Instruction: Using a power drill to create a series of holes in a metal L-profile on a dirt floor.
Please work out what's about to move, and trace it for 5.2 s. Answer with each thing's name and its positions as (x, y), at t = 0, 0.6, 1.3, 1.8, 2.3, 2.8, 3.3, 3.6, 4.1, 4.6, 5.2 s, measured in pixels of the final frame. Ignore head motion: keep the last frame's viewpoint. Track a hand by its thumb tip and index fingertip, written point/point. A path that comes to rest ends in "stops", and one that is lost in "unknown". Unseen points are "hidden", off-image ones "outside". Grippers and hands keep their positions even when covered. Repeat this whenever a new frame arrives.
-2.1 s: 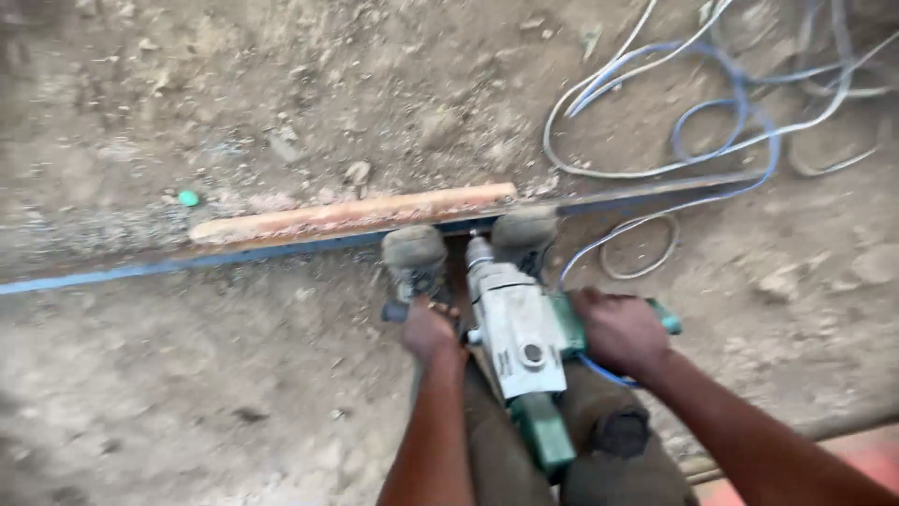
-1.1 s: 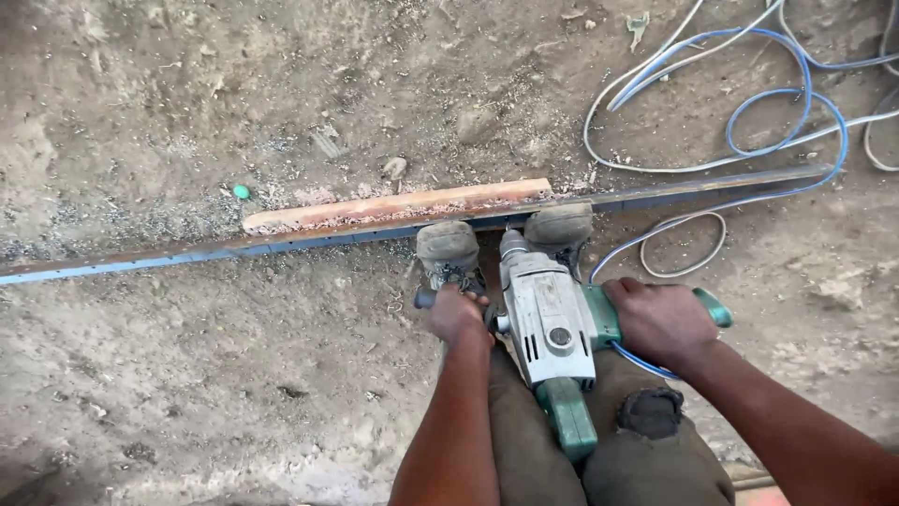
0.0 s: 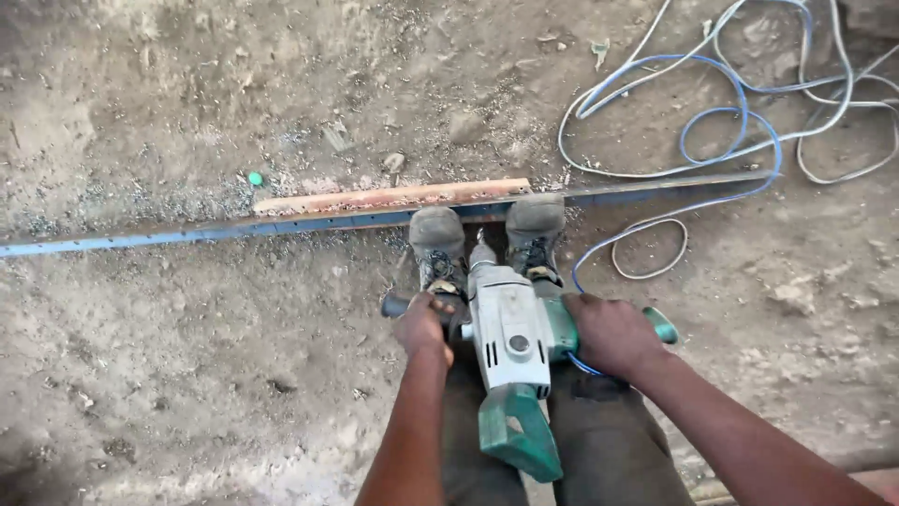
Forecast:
silver and green power drill: (513, 335) (480, 305) (473, 294) (472, 301) (476, 303) (479, 308) (480, 298) (490, 291) (463, 279) (477, 326) (414, 304)
left hand: (431, 290)/(439, 298) (403, 261)/(407, 268) (396, 263)/(399, 265) (390, 262)/(392, 273) (392, 269)/(401, 277) (408, 276)/(416, 280) (420, 277)/(434, 282) (416, 285)/(420, 285) (416, 275)/(419, 279) (404, 289)/(407, 297) (341, 261)/(348, 269)
right hand: (588, 334)/(578, 312) (544, 318)/(534, 292) (527, 289)/(525, 277) (526, 308)/(526, 286) (524, 295)/(523, 280) (524, 291)/(527, 276) (532, 286)/(530, 272) (534, 279)/(529, 263) (515, 250)/(518, 248) (533, 327)/(520, 294) (475, 311)/(463, 285)

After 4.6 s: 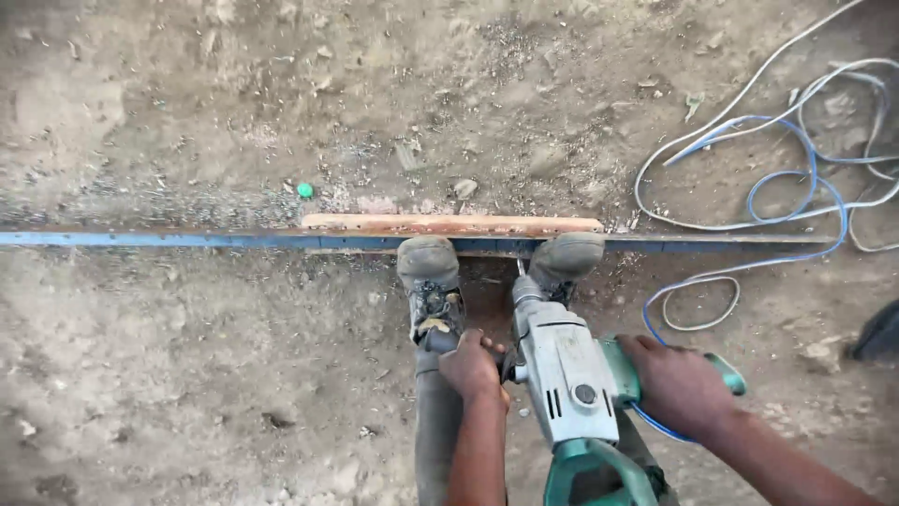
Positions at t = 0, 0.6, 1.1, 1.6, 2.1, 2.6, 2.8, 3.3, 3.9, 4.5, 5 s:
silver and green power drill: (572, 381) (505, 351) (513, 346) (518, 316) (520, 336) (514, 340) (521, 341) (517, 340) (531, 340) (493, 360) (470, 342)
left hand: (480, 331)/(486, 341) (424, 296)/(433, 306) (426, 296)/(435, 301) (422, 288)/(435, 291) (414, 314)/(432, 307) (445, 325)/(442, 332) (440, 342)/(435, 343) (421, 342)/(416, 340) (445, 322)/(437, 331) (404, 304)/(401, 313) (382, 290)/(391, 297)
right hand: (641, 388)/(622, 349) (572, 364)/(555, 333) (576, 359)/(562, 331) (587, 333)/(583, 323) (587, 334)/(584, 318) (579, 339)/(575, 315) (579, 327)/(574, 309) (585, 325)/(578, 313) (578, 324)/(579, 316) (566, 375)/(551, 343) (538, 357)/(525, 331)

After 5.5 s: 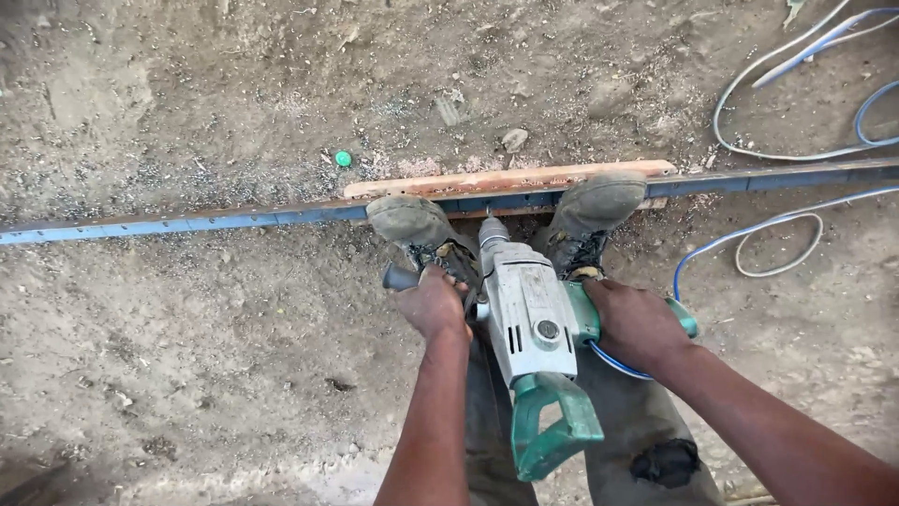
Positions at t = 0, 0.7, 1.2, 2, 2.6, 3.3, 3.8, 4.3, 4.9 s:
silver and green power drill: (532, 318) (522, 313) (529, 315) (510, 328) (517, 312) (517, 313) (521, 301) (520, 307) (488, 345)
left hand: (438, 266)/(451, 272) (434, 258)/(443, 264) (439, 256)/(445, 263) (425, 272)/(426, 268) (423, 266)/(428, 273) (436, 273)/(440, 276) (424, 286)/(444, 285) (425, 284)/(446, 281) (392, 296)/(399, 307)
right hand: (606, 327)/(590, 303) (595, 332)/(580, 302) (606, 327)/(589, 301) (582, 329)/(583, 306) (592, 305)/(585, 284) (595, 304)/(588, 283) (609, 286)/(600, 271) (603, 288)/(588, 264) (569, 348)/(553, 317)

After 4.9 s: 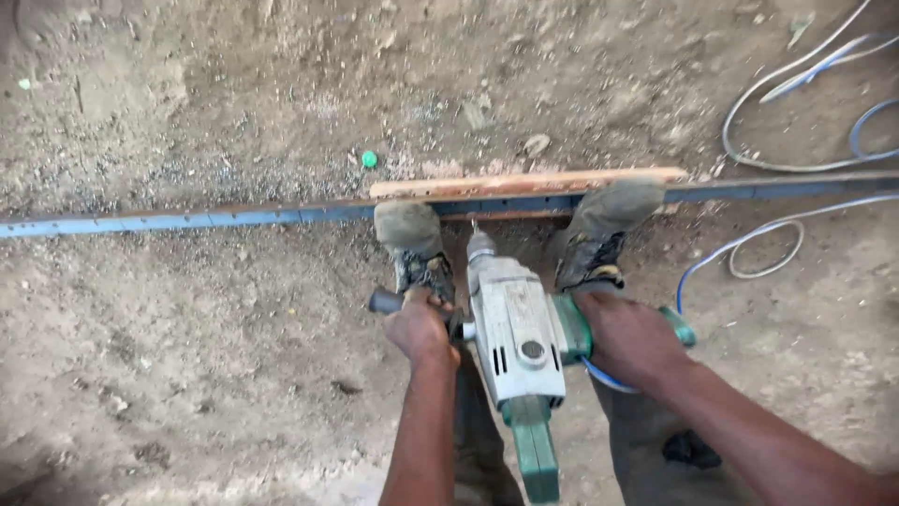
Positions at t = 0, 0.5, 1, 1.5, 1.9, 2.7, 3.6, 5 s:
silver and green power drill: (520, 337) (488, 322) (475, 315) (492, 316) (486, 311) (491, 298) (492, 313) (489, 350)
left hand: (425, 290)/(433, 300) (397, 271)/(404, 278) (386, 273)/(390, 279) (398, 282)/(397, 282) (396, 276)/(401, 282) (396, 276)/(400, 281) (399, 279)/(394, 282) (392, 294)/(404, 299)
right hand: (599, 340)/(581, 311) (550, 322)/(548, 302) (547, 325)/(543, 304) (551, 301)/(552, 283) (553, 292)/(555, 276) (552, 289)/(557, 272) (564, 295)/(556, 279) (563, 353)/(550, 321)

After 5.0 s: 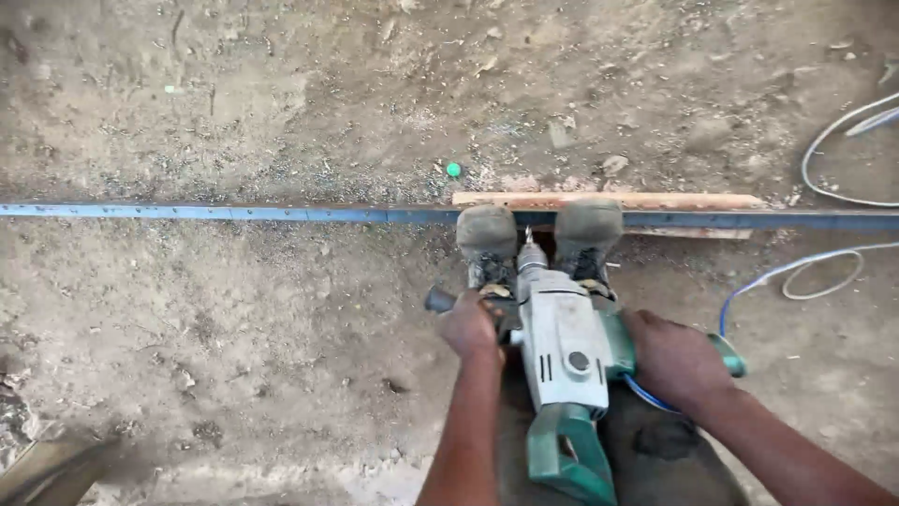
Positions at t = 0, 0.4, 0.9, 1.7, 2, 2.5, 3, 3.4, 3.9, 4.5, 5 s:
silver and green power drill: (565, 349) (557, 367) (517, 316) (502, 325) (503, 316) (509, 310) (501, 304) (505, 305) (518, 306) (503, 329) (456, 312)
left hand: (473, 291)/(484, 297) (466, 322)/(477, 330) (440, 267)/(437, 268) (432, 265)/(436, 272) (429, 271)/(428, 277) (426, 268)/(424, 277) (428, 269)/(432, 276) (430, 278)/(435, 281) (434, 281)/(435, 282) (419, 281)/(417, 287) (376, 267)/(371, 272)
right hand: (638, 357)/(625, 326) (643, 370)/(624, 340) (582, 335)/(573, 312) (560, 324)/(561, 308) (564, 314)/(567, 299) (569, 307)/(569, 288) (572, 301)/(571, 284) (576, 297)/(570, 279) (570, 285)/(566, 272) (576, 336)/(563, 306) (517, 319)/(512, 295)

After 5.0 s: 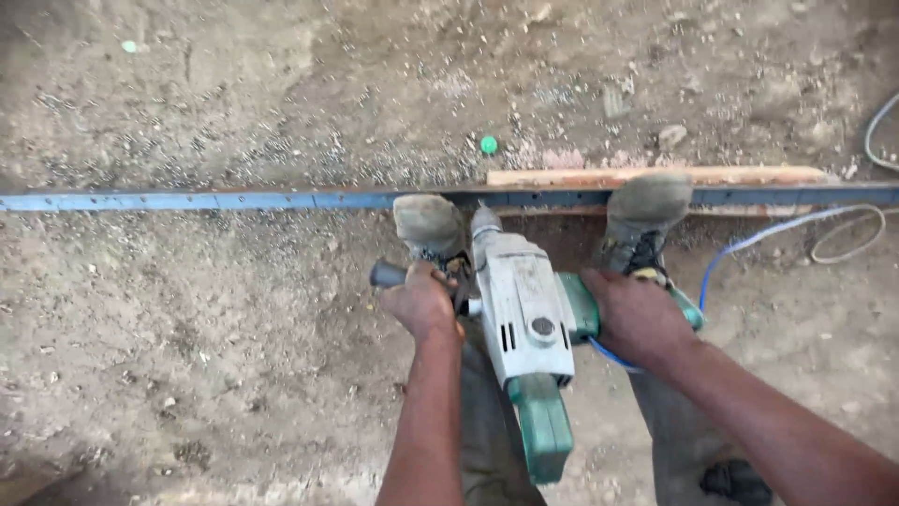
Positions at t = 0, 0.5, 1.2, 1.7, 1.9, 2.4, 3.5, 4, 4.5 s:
silver and green power drill: (527, 315) (522, 319) (518, 314) (514, 306) (523, 296) (522, 303) (531, 279) (533, 327) (642, 450)
left hand: (426, 265)/(417, 270) (424, 270)/(420, 273) (418, 268)/(420, 276) (418, 269)/(424, 272) (424, 262)/(428, 266) (420, 275)/(430, 278) (422, 254)/(433, 260) (429, 278)/(444, 277) (524, 377)/(516, 388)
right hand: (600, 320)/(589, 292) (594, 331)/(582, 297) (602, 302)/(592, 278) (600, 294)/(592, 275) (616, 288)/(598, 268) (604, 289)/(592, 270) (620, 268)/(621, 272) (619, 325)/(606, 293) (801, 451)/(746, 400)

